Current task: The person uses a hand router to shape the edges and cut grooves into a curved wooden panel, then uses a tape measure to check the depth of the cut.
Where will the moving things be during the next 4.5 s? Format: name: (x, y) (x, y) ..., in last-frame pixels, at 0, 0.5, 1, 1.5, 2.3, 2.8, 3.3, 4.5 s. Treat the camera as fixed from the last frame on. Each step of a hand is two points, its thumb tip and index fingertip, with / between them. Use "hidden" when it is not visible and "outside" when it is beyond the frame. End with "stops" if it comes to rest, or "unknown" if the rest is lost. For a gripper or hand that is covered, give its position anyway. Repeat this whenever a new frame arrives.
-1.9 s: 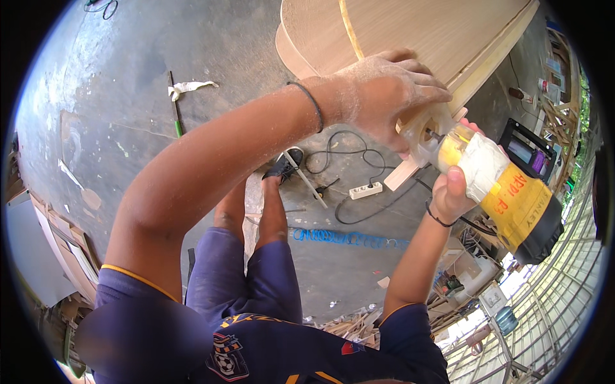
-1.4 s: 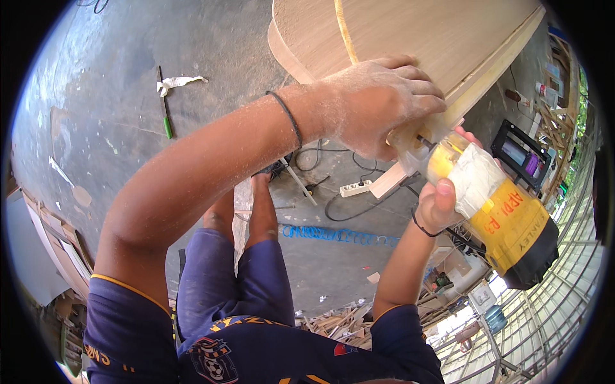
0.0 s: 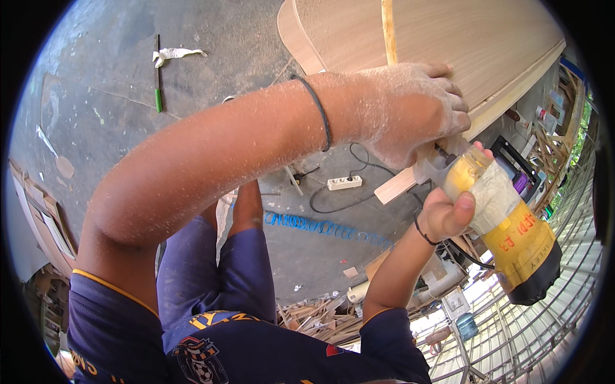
yellow and black hand router: (497, 211) (499, 209) (501, 207) (502, 204) (502, 201) (498, 198) stops
left hand: (409, 145)/(458, 127) (408, 144)/(456, 125) (409, 144)/(458, 122) (408, 142)/(457, 120) (408, 137)/(459, 115) (408, 137)/(461, 111) (419, 135)/(465, 107) (426, 134)/(456, 110)
right hand: (465, 192)/(508, 172) (462, 190)/(506, 168) (463, 188)/(508, 167) (464, 185)/(508, 167) (463, 180)/(509, 165) (465, 171)/(510, 161) (468, 167)/(505, 150) (468, 169)/(507, 153)

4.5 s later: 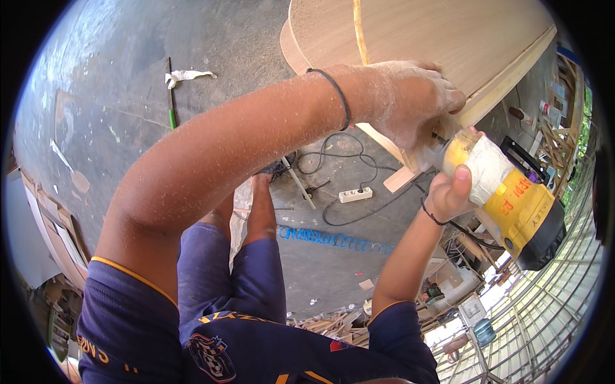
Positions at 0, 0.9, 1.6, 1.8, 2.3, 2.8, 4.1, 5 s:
left hand: (421, 137)/(446, 112) (421, 133)/(447, 112) (419, 132)/(455, 114) (407, 125)/(457, 115) (403, 130)/(453, 115) (406, 133)/(449, 117) (416, 130)/(446, 103) (441, 108)/(443, 95)
right hand: (460, 165)/(501, 147) (462, 165)/(505, 150) (464, 163)/(508, 149) (465, 161)/(504, 144) (460, 164)/(500, 145) (457, 168)/(502, 153) (455, 173)/(503, 154) (458, 178)/(502, 155)

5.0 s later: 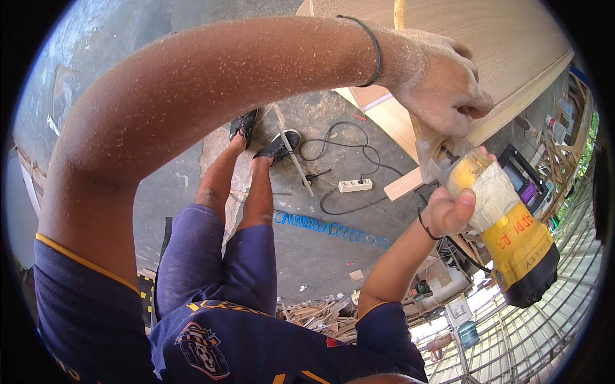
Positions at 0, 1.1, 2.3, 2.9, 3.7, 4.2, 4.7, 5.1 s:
yellow and black hand router: (498, 209) (499, 211) (498, 221) (489, 224) (437, 307) (425, 306) (454, 280) (478, 243)
left hand: (460, 122)/(462, 108) (468, 116)/(462, 108) (485, 117)/(468, 109) (482, 121)/(464, 112) (412, 134)/(442, 136) (406, 142)/(411, 139) (398, 134)/(448, 125) (392, 167)/(472, 143)
right hand: (466, 193)/(510, 174) (467, 197)/(506, 169) (467, 205)/(512, 179) (458, 208)/(504, 182) (392, 314)/(462, 283) (388, 319)/(448, 283) (415, 267)/(486, 254) (451, 231)/(500, 210)

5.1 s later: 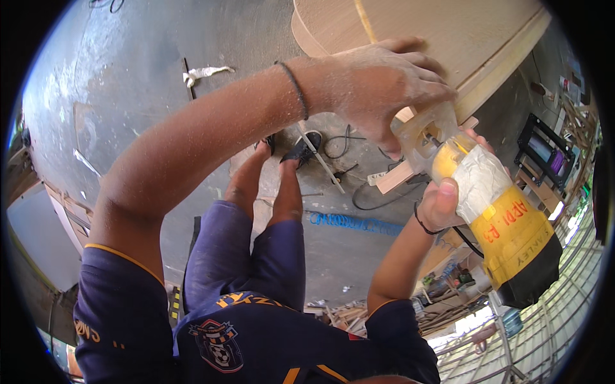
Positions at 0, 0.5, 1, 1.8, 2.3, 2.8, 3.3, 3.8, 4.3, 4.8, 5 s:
yellow and black hand router: (487, 197) (492, 180) (494, 174) (506, 164) (519, 145) (522, 137) (515, 140) (509, 154) (510, 151) (486, 189) (486, 235)
left hand: (387, 139)/(456, 97) (402, 126)/(451, 98) (403, 124)/(451, 94) (416, 118)/(458, 87) (435, 104)/(464, 75) (433, 99)/(464, 68) (423, 108)/(453, 76) (413, 107)/(445, 78) (412, 108)/(443, 79) (391, 137)/(441, 101) (400, 162)/(441, 95)
right hand: (450, 184)/(506, 160) (455, 167)/(503, 138) (460, 164)/(501, 133) (471, 154)/(513, 129) (483, 131)/(521, 113) (487, 121)/(523, 103) (478, 125)/(517, 105) (468, 138)/(506, 111) (465, 140)/(510, 115) (441, 176)/(511, 155) (439, 221)/(517, 200)

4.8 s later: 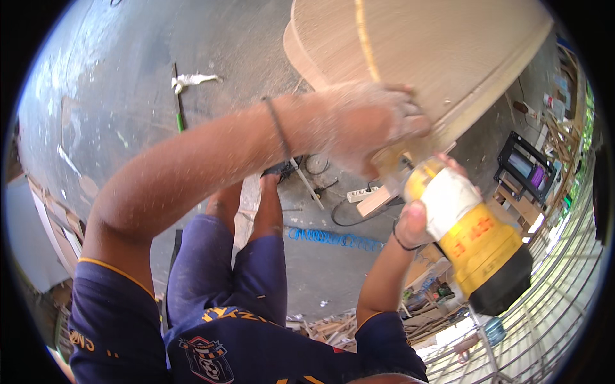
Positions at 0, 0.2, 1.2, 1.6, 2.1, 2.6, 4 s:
yellow and black hand router: (457, 214) (456, 258) (484, 197) (483, 188) (492, 177) (503, 162) (498, 151)
left hand: (367, 164)/(418, 130) (375, 189)/(419, 126) (392, 150)/(446, 109) (396, 141)/(441, 107) (404, 137)/(445, 101) (426, 118)/(453, 90) (421, 110)/(461, 79)
right hand: (413, 204)/(484, 182) (410, 245)/(488, 224) (450, 187)/(501, 162) (450, 180)/(495, 150) (455, 167)/(499, 142) (465, 149)/(501, 128) (457, 129)/(490, 117)

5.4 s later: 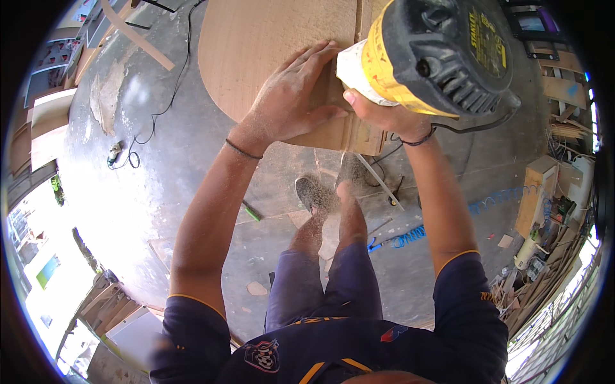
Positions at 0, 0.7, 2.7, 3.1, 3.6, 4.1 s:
yellow and black hand router: (408, 60) (404, 36) (424, 102) (415, 145) (424, 100) (403, 33)
left hand: (338, 110)/(334, 49) (341, 90)/(338, 30) (343, 129)/(342, 67) (339, 153)/(337, 93) (341, 126)/(346, 71) (341, 79)/(341, 25)
right hand: (350, 98)/(350, 61) (349, 73)/(358, 37) (359, 116)/(384, 50) (356, 160)/(385, 82) (357, 123)/(369, 67) (353, 59)/(360, 31)

